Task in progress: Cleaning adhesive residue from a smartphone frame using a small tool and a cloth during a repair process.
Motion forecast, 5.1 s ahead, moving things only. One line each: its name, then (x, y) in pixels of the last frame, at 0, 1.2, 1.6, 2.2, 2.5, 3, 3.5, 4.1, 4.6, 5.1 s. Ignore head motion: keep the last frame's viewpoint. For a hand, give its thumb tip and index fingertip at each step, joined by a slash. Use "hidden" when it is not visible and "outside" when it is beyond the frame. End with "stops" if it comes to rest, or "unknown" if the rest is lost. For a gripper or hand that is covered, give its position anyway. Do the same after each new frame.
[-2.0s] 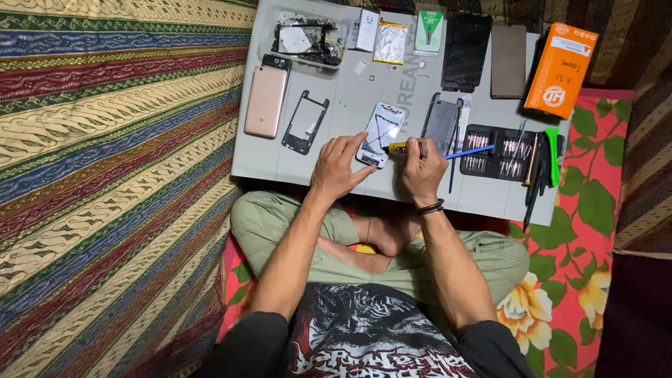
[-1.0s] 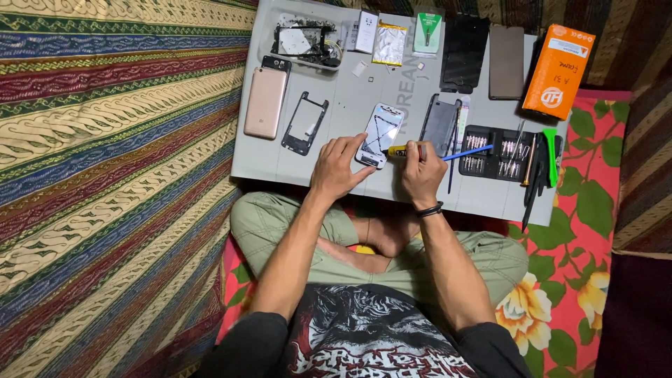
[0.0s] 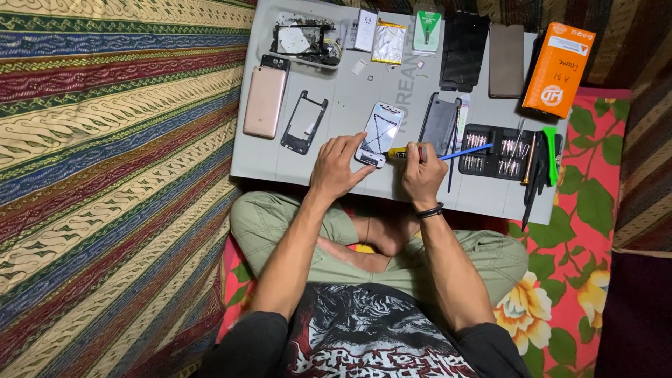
yellow glue tube: (404, 152) (405, 150) (407, 149) (417, 139) (421, 136) (449, 114) (422, 130) (421, 119) (419, 127) (419, 127)
right hand: (413, 142)/(409, 155) (414, 141)/(410, 154) (418, 141)/(413, 150) (415, 140)/(423, 138) (427, 136)/(424, 132) (454, 117)/(452, 108) (431, 125)/(424, 121) (427, 113)/(420, 116) (430, 117)/(419, 126) (428, 116)/(416, 126)

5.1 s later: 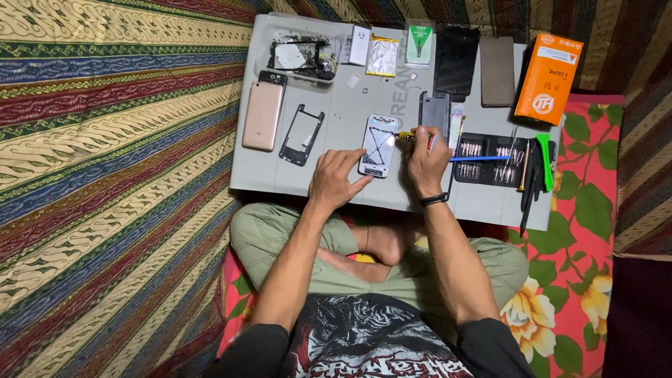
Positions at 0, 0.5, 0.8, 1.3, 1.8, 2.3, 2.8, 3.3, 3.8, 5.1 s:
yellow glue tube: (413, 136) (412, 138) (412, 140) (412, 142) (411, 143) (411, 145) (410, 146) (411, 147) (410, 148) (408, 152)
right hand: (421, 126)/(410, 135) (421, 128)/(411, 137) (421, 128)/(411, 138) (421, 129)/(411, 139) (420, 131)/(412, 140) (421, 134)/(412, 144) (422, 134)/(413, 143) (421, 134)/(413, 144) (421, 135)/(414, 146) (419, 140)/(412, 150)

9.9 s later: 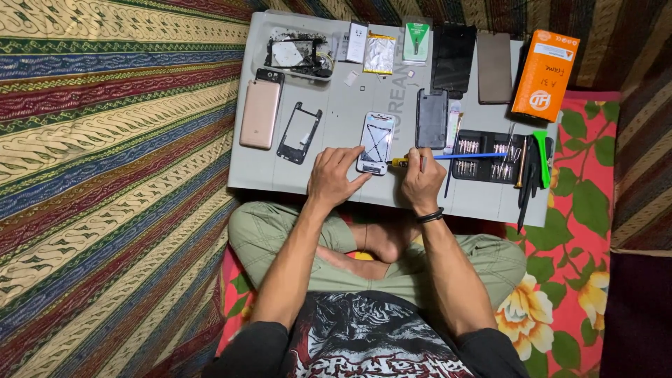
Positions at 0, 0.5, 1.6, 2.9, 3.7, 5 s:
yellow glue tube: (404, 163) (404, 162) (404, 162) (407, 122) (393, 127) (387, 131)
right hand: (416, 148)/(409, 160) (416, 148)/(408, 160) (415, 148)/(408, 159) (403, 121)/(403, 119) (397, 118)/(392, 126) (391, 120)/(387, 128)

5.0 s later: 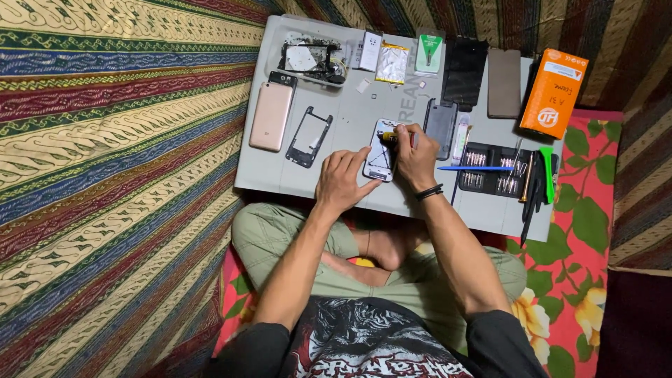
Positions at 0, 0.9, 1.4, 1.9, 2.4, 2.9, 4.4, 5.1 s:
yellow glue tube: (396, 136) (395, 139) (395, 141) (392, 144) stops
right hand: (400, 126)/(396, 133) (399, 126)/(396, 135) (400, 130)/(396, 138) (397, 132)/(395, 142) (397, 134)/(395, 142) (396, 138)/(394, 145) stops

